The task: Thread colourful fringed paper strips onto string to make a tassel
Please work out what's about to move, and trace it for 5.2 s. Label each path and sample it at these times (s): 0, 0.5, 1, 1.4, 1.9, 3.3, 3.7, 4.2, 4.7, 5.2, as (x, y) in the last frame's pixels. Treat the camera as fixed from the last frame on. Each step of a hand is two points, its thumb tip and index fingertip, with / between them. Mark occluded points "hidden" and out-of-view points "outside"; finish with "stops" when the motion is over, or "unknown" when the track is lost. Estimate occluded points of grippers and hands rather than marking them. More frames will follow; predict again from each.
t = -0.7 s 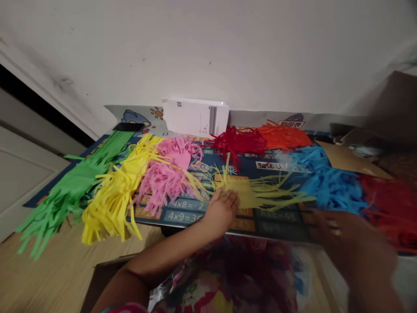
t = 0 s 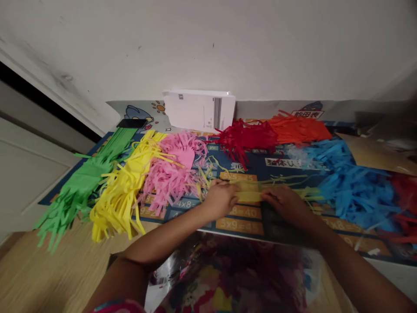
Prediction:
yellow fringed paper strip: (248, 192) (245, 187) (245, 189) (250, 188) (246, 181) (243, 180) stops
left hand: (238, 200)/(240, 192) (233, 182)/(228, 183) (234, 181)/(229, 181) (240, 195)/(238, 190) (231, 186)/(233, 187) (238, 188)/(234, 185) (230, 183)/(229, 185) (227, 181)/(225, 183) (228, 183)/(234, 184) (238, 182)/(235, 183)
right hand: (262, 193)/(260, 196) (257, 184)/(259, 188) (257, 184)/(259, 188) (264, 190)/(257, 183) (262, 187)/(259, 188) (251, 182)/(253, 184) (254, 183)/(256, 186) (258, 182)/(260, 185) (258, 182)/(256, 185) (245, 181)/(246, 181)

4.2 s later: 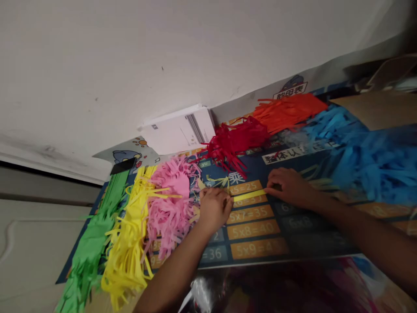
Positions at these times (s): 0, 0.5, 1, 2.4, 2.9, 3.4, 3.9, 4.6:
yellow fringed paper strip: (249, 195) (249, 195) (245, 194) (250, 198) (309, 300) (289, 285) (258, 287) (261, 279)
left hand: (231, 198)/(229, 201) (233, 201)/(240, 200) (242, 197)/(239, 199) (246, 207)/(249, 205) (285, 274)/(290, 272) (284, 257)/(288, 258) (256, 238)/(252, 236) (271, 237)/(270, 240)
right hand: (265, 188)/(269, 190) (264, 190)/(263, 193) (249, 193)/(251, 192) (256, 201)/(257, 203) (293, 277)/(291, 266) (286, 253)/(292, 258) (311, 150)/(312, 153) (277, 238)/(276, 223)

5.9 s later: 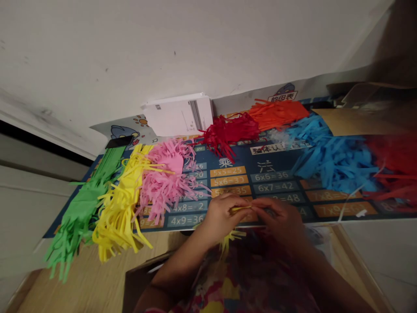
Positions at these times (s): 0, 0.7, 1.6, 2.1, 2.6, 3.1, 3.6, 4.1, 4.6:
yellow fringed paper strip: (231, 228) (235, 224) (240, 228) (252, 238) (234, 231) (234, 222) (236, 223) (238, 226) (241, 227)
thin white string: (349, 199) (349, 199) (355, 188) (262, 189) (268, 179) (245, 195) (243, 202) (246, 205) (253, 201)
left hand: (252, 209)/(251, 208) (250, 203)/(254, 204) (257, 205)/(257, 212) (271, 208)/(265, 208) (247, 205)/(243, 204) (237, 196)/(232, 197) (241, 198)/(235, 198) (243, 201)/(239, 200) (250, 204)/(243, 203)
right hand: (254, 206)/(249, 205) (259, 204)/(253, 202) (398, 149)/(399, 157) (270, 197)/(270, 202) (261, 187)/(264, 192) (252, 199)/(252, 202) (248, 208)/(248, 212) (251, 208)/(250, 210) (257, 202)/(256, 202)

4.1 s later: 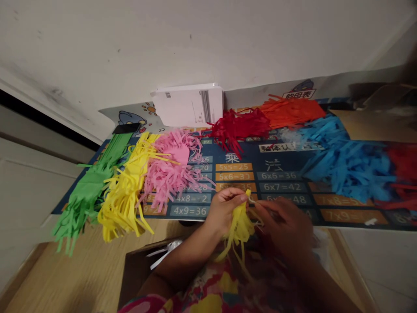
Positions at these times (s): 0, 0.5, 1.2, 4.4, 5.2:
yellow fringed paper strip: (242, 221) (245, 223) (240, 242) hidden hidden
green fringed paper strip: (89, 185) (89, 185) (89, 185) (101, 185) (67, 135)
thin white string: (251, 201) (260, 198) (263, 220) hidden hidden
left hand: (250, 196)/(244, 196) (257, 201)/(249, 198) (261, 211)/(250, 204) (93, 183)/(87, 185) outside
right hand: (257, 204)/(255, 207) (264, 199)/(262, 200) (263, 203)/(261, 210) unknown

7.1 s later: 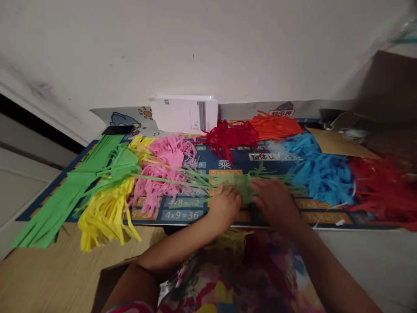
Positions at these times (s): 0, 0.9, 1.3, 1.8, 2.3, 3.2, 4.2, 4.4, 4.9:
green fringed paper strip: (240, 188) (232, 185) (236, 182) (236, 183) (232, 180) (235, 183) (237, 184) (241, 182) (234, 182)
left hand: (237, 199)/(238, 199) (223, 179)/(221, 178) (229, 178)/(231, 179) (229, 194)/(229, 196) (207, 164)/(203, 161) (229, 178)/(226, 177) (229, 177)/(230, 176) (231, 184)/(229, 185) (223, 185)/(225, 183)
right hand: (264, 193)/(258, 186) (243, 180)/(243, 182) (242, 179)/(243, 182) (243, 178)/(243, 180) (242, 177)/(241, 180) (243, 178)/(242, 181) (249, 175)/(250, 177) (253, 178)/(249, 176) (246, 188)/(241, 183)

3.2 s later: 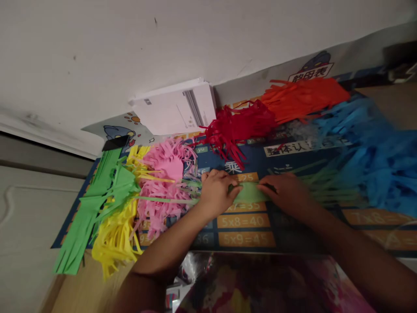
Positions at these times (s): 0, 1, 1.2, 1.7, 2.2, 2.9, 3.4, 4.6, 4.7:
green fringed paper strip: (250, 192) (252, 193) (257, 193) (248, 192) (247, 189) (245, 187) (248, 185) stops
left hand: (241, 188)/(236, 186) (240, 186)/(241, 184) (243, 197)/(241, 197) (233, 198)/(236, 194) (239, 200)/(236, 195) (230, 187)/(227, 192) (231, 188)/(235, 184) (227, 186)/(227, 188) (227, 185)/(227, 188)
right hand: (258, 185)/(259, 188) (267, 179)/(269, 180) (274, 186)/(267, 183) (264, 199)/(258, 192) (257, 194)/(256, 193) (260, 182)/(266, 185) (264, 179)/(265, 176) (262, 179)/(263, 181) (262, 179)/(264, 181)

